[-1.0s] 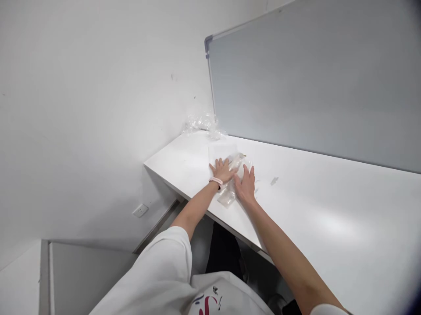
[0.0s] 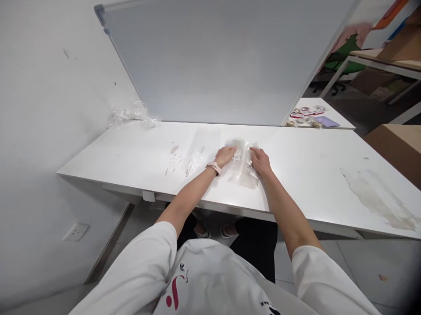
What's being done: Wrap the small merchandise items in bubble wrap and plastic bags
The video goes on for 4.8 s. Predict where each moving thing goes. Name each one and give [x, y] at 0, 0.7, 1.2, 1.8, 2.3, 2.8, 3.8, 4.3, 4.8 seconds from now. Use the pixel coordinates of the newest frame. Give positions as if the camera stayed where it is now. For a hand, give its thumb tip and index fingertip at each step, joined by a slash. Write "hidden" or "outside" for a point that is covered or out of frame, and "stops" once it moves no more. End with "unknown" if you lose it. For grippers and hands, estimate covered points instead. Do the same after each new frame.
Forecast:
empty narrow clear plastic bag: [196, 156] [202, 151] [198, 153] [179, 147] [158, 132] [141, 121] [139, 113] [143, 115] hidden
left hand: [235, 148]/[236, 151] [200, 164]/[202, 159] [182, 158]/[184, 152] [163, 165]/[167, 153] unknown
right hand: [252, 153]/[249, 149] [258, 151]/[258, 146] [258, 150]/[259, 146] [283, 143]/[285, 131] [177, 154]/[176, 151] [152, 141]/[152, 139] [151, 141]/[149, 141] stops

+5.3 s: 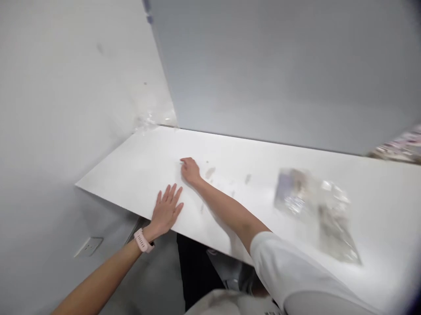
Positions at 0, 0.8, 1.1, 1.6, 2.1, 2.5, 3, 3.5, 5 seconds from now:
clear plastic wrap with black print: [294, 192] [294, 192] [294, 192] [308, 189] [325, 192] [332, 201] [391, 229] stops
plain clear plastic wrap: [335, 220] [335, 220] [344, 228] [324, 205] [323, 203] [327, 213] [319, 206] [333, 212] [376, 236]
round silvery badge: hidden hidden hidden hidden hidden [350, 230] hidden hidden [359, 238]
left hand: [182, 202]/[184, 187] [193, 209]/[186, 195] [221, 218]/[212, 199] [325, 215]/[322, 197] [315, 210]/[312, 201] [291, 201]/[294, 202] [292, 206]/[303, 207] [287, 208]/[312, 211] [329, 235]/[317, 203]
right hand: [186, 167]/[180, 163] outside/[369, 306] [361, 249]/[364, 226] [330, 222]/[326, 196] [347, 219]/[336, 199] [361, 225]/[351, 205] [316, 234]/[310, 210] [364, 225]/[356, 201] [347, 230]/[362, 203]

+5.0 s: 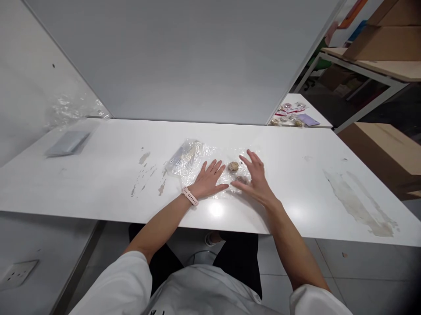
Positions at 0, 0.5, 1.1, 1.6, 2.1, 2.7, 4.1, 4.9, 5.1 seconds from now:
plain clear plastic wrap: [230, 173] [231, 175] [231, 175] [231, 175] [231, 175] [231, 182] [70, 220] [13, 72] [62, 104]
round gold badge: [233, 166] [233, 166] [226, 165] [255, 158] [268, 162] [281, 166] stops
round silvery badge: [241, 181] [248, 178] hidden hidden [276, 158] [272, 153] stops
left hand: [230, 185]/[227, 165] [230, 186]/[226, 161] [229, 186]/[221, 156] [229, 186]/[224, 161] [228, 185]/[227, 167] [228, 176]/[235, 178] [78, 243]/[91, 225] [58, 93]/[39, 80] unknown
right hand: [236, 178]/[241, 156] [246, 183]/[242, 169] [225, 174]/[222, 160] [251, 158]/[250, 152] [274, 161]/[280, 154] [239, 172]/[245, 152] [128, 206]/[131, 197] [106, 195]/[103, 193] [107, 196]/[104, 193]

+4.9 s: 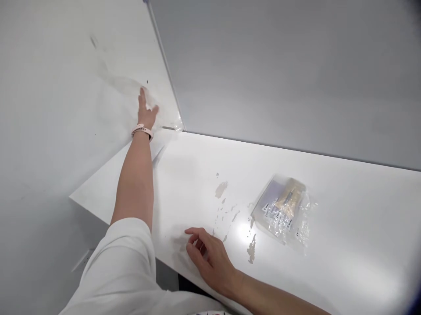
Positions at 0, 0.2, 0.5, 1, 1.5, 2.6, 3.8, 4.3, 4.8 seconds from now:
clear plastic wrap with black print: [284, 207] [284, 207] [284, 207] [284, 207] [340, 211] [376, 307] outside stops
plain clear plastic wrap: [128, 86] [154, 115] [154, 115] [154, 115] [154, 115] [154, 115] [154, 115] hidden hidden
purple card packet: [271, 198] [271, 198] [271, 198] [271, 198] [337, 212] outside outside outside [383, 270]
gold and red strip packet: [289, 198] [289, 198] [289, 198] [289, 198] [289, 198] [289, 198] [289, 198] [289, 198] [352, 247]
clear bag of silver-backed purple packets: [158, 156] [157, 158] [155, 162] [251, 186] [323, 226] [290, 203] stops
right hand: [190, 244]/[184, 235] [191, 244]/[185, 235] [189, 245]/[183, 238] [280, 273]/[267, 259] outside/[406, 230] outside outside outside [417, 298]/[389, 261]

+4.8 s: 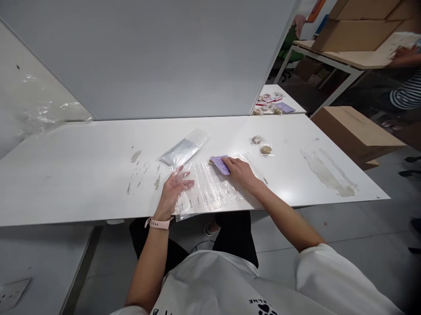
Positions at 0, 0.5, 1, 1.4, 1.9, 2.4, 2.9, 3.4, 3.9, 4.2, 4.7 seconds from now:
clear plastic wrap with black print: [214, 188] [222, 185] [219, 181] [219, 181] [219, 181] [219, 181] [219, 181] [219, 181] [219, 181] [219, 185] [197, 192]
purple card packet: [220, 164] [285, 139] [272, 153] [262, 136] [273, 122] [256, 118] [266, 119] [265, 110] stops
gold and red strip packet: [214, 162] [277, 138] [263, 153] [252, 137] [263, 121] [275, 124] [281, 125] [276, 109] [268, 113] stops
left hand: [189, 181]/[183, 166] [189, 181]/[185, 167] [176, 187]/[169, 168] [193, 195]/[195, 183] [191, 193]/[196, 182] [192, 191]/[196, 182] [192, 191]/[196, 182] [191, 191]/[196, 181] [192, 192]/[195, 182] [190, 194]/[193, 184] [163, 221]/[163, 215]
right hand: [228, 169]/[222, 159] [278, 146]/[282, 134] [260, 164]/[274, 149] [245, 145]/[250, 136] [254, 122]/[264, 118] [245, 125]/[247, 124] [263, 127]/[278, 118] [260, 115]/[274, 108] unknown

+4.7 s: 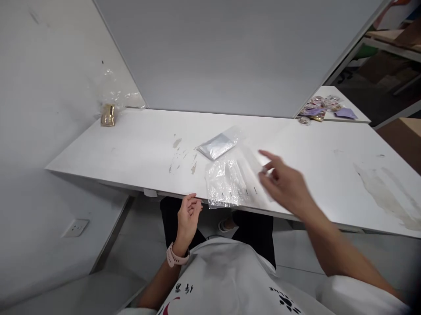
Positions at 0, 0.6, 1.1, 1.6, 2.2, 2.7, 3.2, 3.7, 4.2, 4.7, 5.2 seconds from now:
clear plastic wrap with black print: [236, 181] [216, 186] [194, 187] [75, 169] [112, 85] [113, 92] stops
clear bag of silver-backed purple packets: [219, 144] [219, 144] [219, 144] [219, 144] [219, 144] [219, 144] [219, 144] [221, 145] [259, 186] [270, 183] [253, 166]
clear bag of gold packets: [109, 115] [109, 115] [109, 115] [109, 115] [109, 115] [117, 116] [139, 127] [169, 141] [230, 154] [228, 158] [228, 158]
left hand: [199, 201]/[196, 195] [211, 196]/[209, 190] [183, 195]/[185, 189] [82, 188]/[78, 184] [108, 91]/[102, 88] [120, 119]/[114, 114] unknown
right hand: [259, 174]/[257, 152] [225, 199]/[222, 182] [203, 188]/[200, 174] [155, 165]/[152, 167] [149, 164]/[145, 168] [151, 163]/[146, 167] [149, 164]/[146, 167] [201, 143]/[202, 141] [241, 183]/[237, 177] [284, 200]/[281, 192] [257, 190]/[257, 175]

